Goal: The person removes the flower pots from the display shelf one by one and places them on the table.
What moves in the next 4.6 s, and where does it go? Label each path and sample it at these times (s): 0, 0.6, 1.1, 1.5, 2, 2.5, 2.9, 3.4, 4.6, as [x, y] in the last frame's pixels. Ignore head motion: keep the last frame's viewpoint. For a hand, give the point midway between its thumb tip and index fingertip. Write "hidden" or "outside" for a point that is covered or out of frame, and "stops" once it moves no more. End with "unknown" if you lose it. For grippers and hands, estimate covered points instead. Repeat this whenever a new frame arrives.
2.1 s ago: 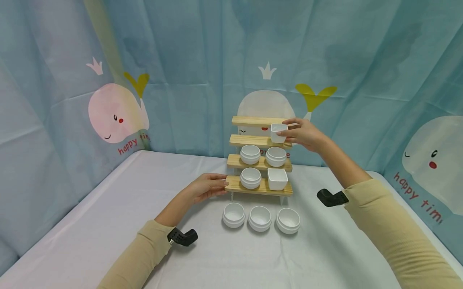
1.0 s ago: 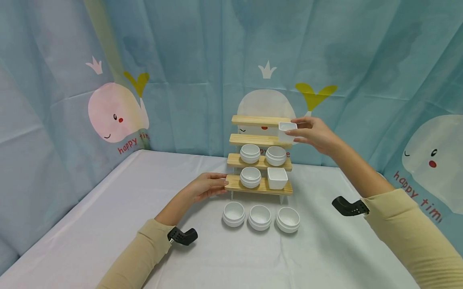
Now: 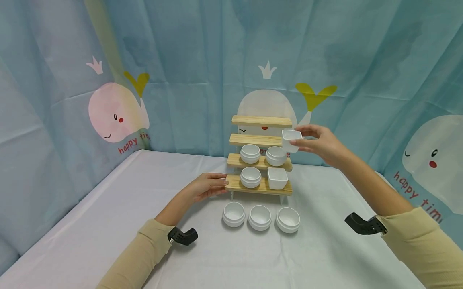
square white flower pot: [292, 140] [295, 147] [301, 153] [305, 157] [308, 164] [312, 171] [315, 178] [319, 186] [320, 206]
right hand: [289, 135] [293, 143] [299, 149] [303, 153] [306, 160] [310, 168] [314, 175] [319, 184] [318, 205]

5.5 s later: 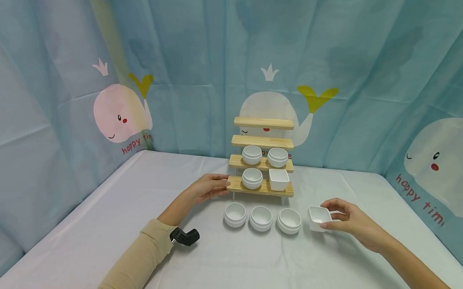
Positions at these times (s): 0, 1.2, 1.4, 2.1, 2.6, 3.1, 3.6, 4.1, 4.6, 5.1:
right hand: [319, 217] [316, 225] [315, 226] [315, 226] [316, 223] [318, 215] [321, 208] [324, 203] [327, 198] [323, 188]

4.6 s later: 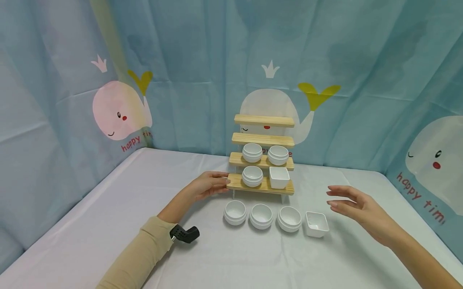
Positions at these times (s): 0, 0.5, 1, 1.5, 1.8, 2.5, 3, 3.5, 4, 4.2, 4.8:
right hand: [328, 196] [324, 187] [318, 177] [307, 169] [302, 165] [292, 158] [283, 154] [273, 150] [265, 151] [261, 151] [254, 152]

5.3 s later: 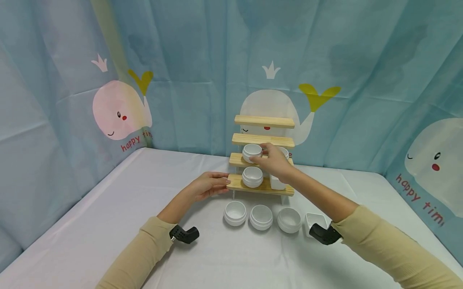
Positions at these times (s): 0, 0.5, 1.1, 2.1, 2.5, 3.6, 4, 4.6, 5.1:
right hand: [251, 151] [248, 150] [247, 148] [245, 147] [243, 146] [242, 146] [242, 148] [241, 151] [242, 153]

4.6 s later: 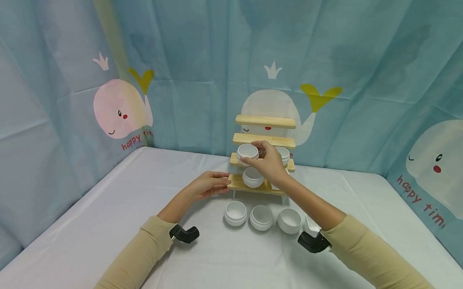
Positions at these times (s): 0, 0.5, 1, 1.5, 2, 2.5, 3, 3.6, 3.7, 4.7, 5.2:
round white flower pot: [247, 154] [248, 157] [250, 159] [251, 164] [250, 171] [248, 180] [244, 189] [239, 201] [238, 205] [235, 221] [234, 226]
right hand: [242, 151] [243, 153] [245, 156] [246, 161] [245, 169] [243, 179] [239, 188] [234, 200] [233, 203] [229, 220] [229, 227]

